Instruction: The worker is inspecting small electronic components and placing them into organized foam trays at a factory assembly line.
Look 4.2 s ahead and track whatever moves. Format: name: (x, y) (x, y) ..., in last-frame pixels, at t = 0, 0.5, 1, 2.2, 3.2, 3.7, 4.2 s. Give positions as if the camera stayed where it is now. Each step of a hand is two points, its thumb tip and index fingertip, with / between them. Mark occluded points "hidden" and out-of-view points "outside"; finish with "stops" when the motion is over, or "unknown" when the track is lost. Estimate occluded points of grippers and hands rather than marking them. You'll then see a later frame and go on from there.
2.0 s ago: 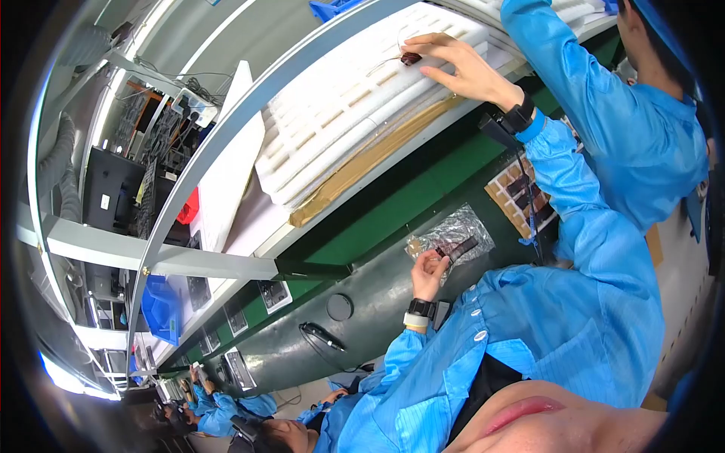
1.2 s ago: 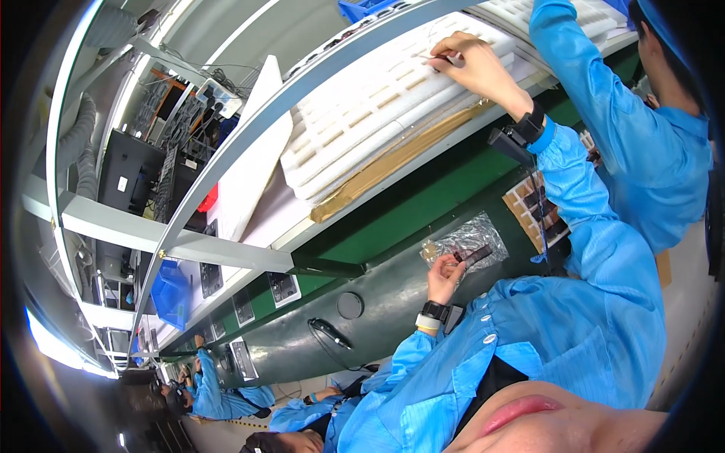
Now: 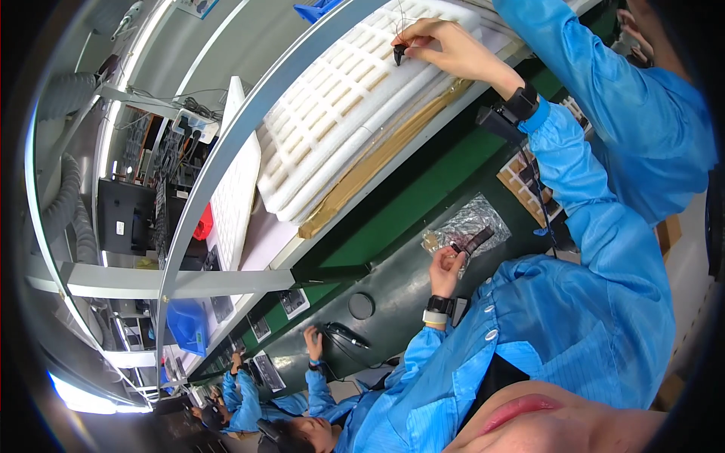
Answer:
left hand: (462, 255)/(452, 248) (464, 256)/(454, 248) (464, 254)/(453, 246) (469, 255)/(460, 248) (477, 258)/(476, 254) (468, 265)/(469, 262) (482, 248)/(476, 237)
right hand: (412, 50)/(399, 39) (400, 41)/(406, 34) (405, 38)/(407, 34) (480, 251)/(474, 241) (491, 229)/(494, 223) (488, 238)/(495, 233) (490, 228)/(493, 222)

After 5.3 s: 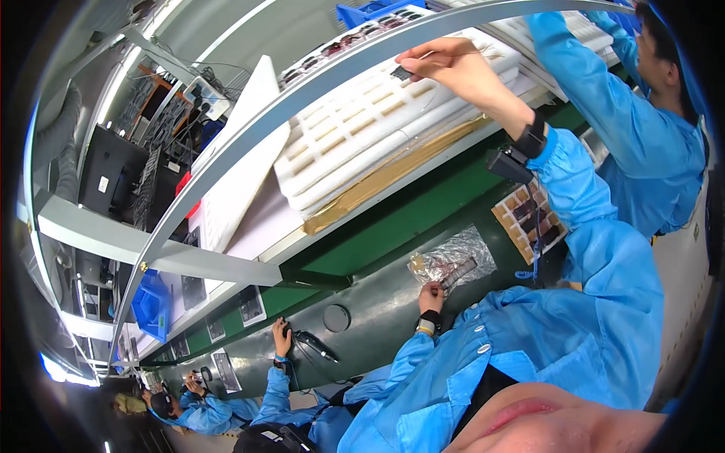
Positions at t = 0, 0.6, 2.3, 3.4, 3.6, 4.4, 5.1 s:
small black component with wire leads: (402, 72) (419, 79) hidden hidden hidden hidden hidden
small black component with wire leads: hidden hidden hidden (470, 260) (470, 245) (383, 86) (381, 92)
row of black components with red wires: (455, 273) (455, 278) (460, 272) (457, 274) (446, 277) (439, 282) (439, 280)
left hand: (440, 287)/(437, 283) (435, 294)/(433, 289) (459, 283)/(453, 267) (461, 279)/(453, 268) (454, 279)/(446, 268) (439, 277)/(428, 275) (440, 277)/(428, 274)
right hand: (409, 65)/(403, 63) (414, 69)/(423, 66) (467, 270)/(474, 268) (471, 258)/(467, 258) (477, 243)/(470, 242) (382, 81)/(382, 76) (373, 89)/(382, 87)

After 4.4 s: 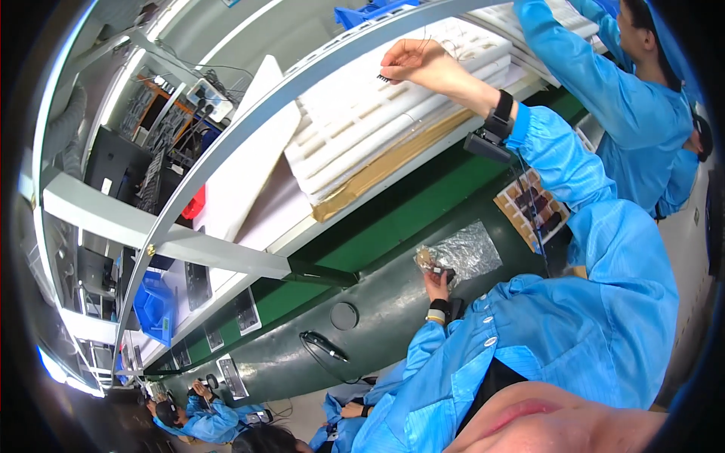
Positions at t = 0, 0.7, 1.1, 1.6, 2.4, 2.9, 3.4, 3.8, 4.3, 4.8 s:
small black component with wire leads: hidden hidden hidden hidden hidden hidden hidden (495, 251) (504, 143) (458, 173)
row of black components with red wires: (446, 275) (446, 273) (447, 274) (448, 273) (461, 269) (468, 273) (469, 274) (471, 275) (471, 271) (469, 268)
left hand: (446, 270)/(435, 269) (447, 270)/(434, 267) (449, 270)/(437, 268) (449, 269)/(437, 266) (464, 272)/(458, 264) (473, 277)/(467, 267) (476, 280)/(471, 266) (476, 280)/(471, 268) (474, 275)/(469, 261) (453, 211)/(443, 194)
right hand: (386, 70)/(386, 66) (377, 80)/(385, 78) (386, 74)/(396, 72) (388, 77)/(390, 66) (465, 264)/(472, 257) (471, 273)/(472, 267) (474, 277)/(473, 270) (490, 252)/(489, 247) (506, 147)/(495, 134) (463, 169)/(455, 167)

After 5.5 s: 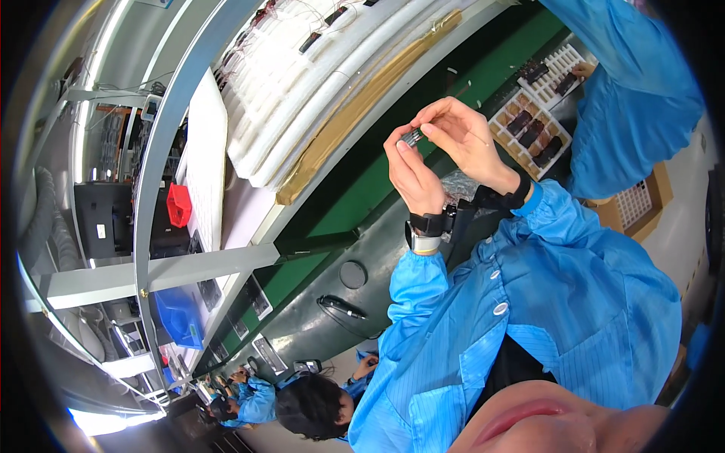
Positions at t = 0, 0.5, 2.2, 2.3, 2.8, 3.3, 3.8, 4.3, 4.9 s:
small black component with wire leads: (411, 137) (305, 63) hidden hidden hidden hidden hidden hidden hidden
small black component with wire leads: hidden hidden hidden hidden hidden hidden (459, 199) (446, 209) (438, 222)
left hand: (401, 141)/(406, 129) (286, 67)/(307, 63) (326, 74)/(284, 59) (326, 76)/(283, 59) (401, 165)/(381, 141) (452, 229)/(452, 224) (469, 210)/(452, 199) (447, 209)/(441, 206) (447, 224)/(440, 210)
right hand: (424, 128)/(421, 119) (322, 67)/(302, 45) (478, 190)/(472, 184) (482, 196)/(474, 189) (466, 210)/(476, 200) (473, 198)/(473, 193) (461, 204)/(457, 195) (456, 200)/(454, 210) (448, 208)/(431, 203)

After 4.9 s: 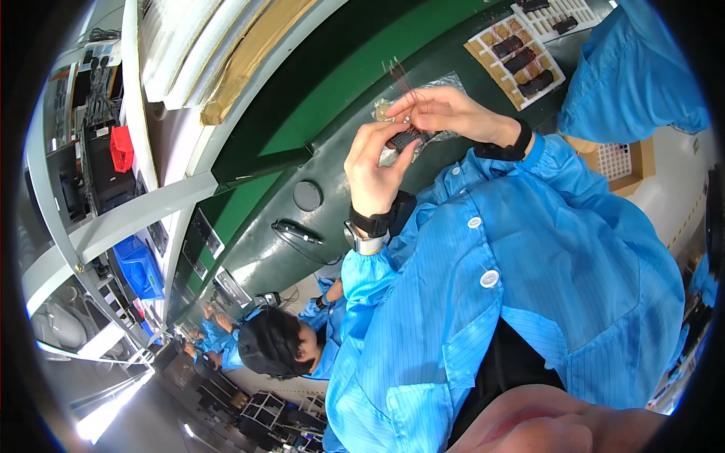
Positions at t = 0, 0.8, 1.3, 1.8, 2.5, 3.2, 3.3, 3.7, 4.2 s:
small black component with wire leads: (402, 138) (266, 61) (203, 1) hidden hidden hidden hidden hidden (198, 9)
small black component with wire leads: hidden hidden hidden hidden hidden (429, 114) (435, 109) (420, 112) (413, 122)
left hand: (413, 142)/(405, 124) (267, 63)/(242, 52) (184, 8)/outside (205, 13)/outside (422, 143)/(413, 128) (418, 144)/(409, 129) (427, 141)/(415, 126) (431, 117)/(417, 107) (413, 127)/(403, 117)
right hand: (416, 122)/(394, 114) (428, 64)/(414, 28) (446, 91)/(441, 79) (444, 100)/(442, 99) (433, 132)/(440, 126) (427, 121)/(433, 120) (436, 118)/(435, 114) (423, 112)/(417, 108) (428, 99)/(425, 97)

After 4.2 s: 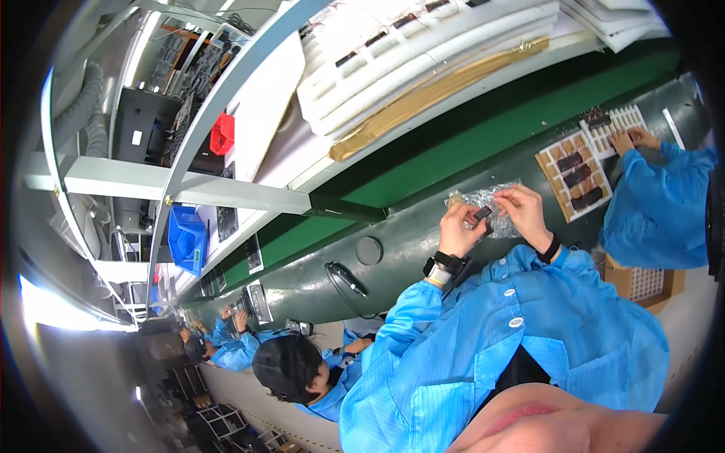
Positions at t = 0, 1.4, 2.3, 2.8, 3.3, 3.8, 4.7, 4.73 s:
small black component with wire leads: (481, 214) hidden hidden hidden hidden hidden (342, 48) (342, 48)
small black component with wire leads: hidden hidden hidden (494, 224) (498, 208) (487, 215) (490, 86) (491, 59)
left hand: (480, 219)/(475, 208) (360, 100)/(357, 75) (481, 242)/(479, 228) (482, 241)/(480, 229) (501, 218)/(491, 203) (493, 220)/(487, 208) (480, 105)/(487, 88) (486, 77)/(491, 58)
right hand: (498, 198)/(496, 196) (511, 217)/(506, 215) (481, 237)/(492, 232) (491, 225)/(492, 222) (499, 210)/(494, 201) (495, 210)/(492, 206) (532, 170)/(522, 169) (529, 175)/(520, 174)

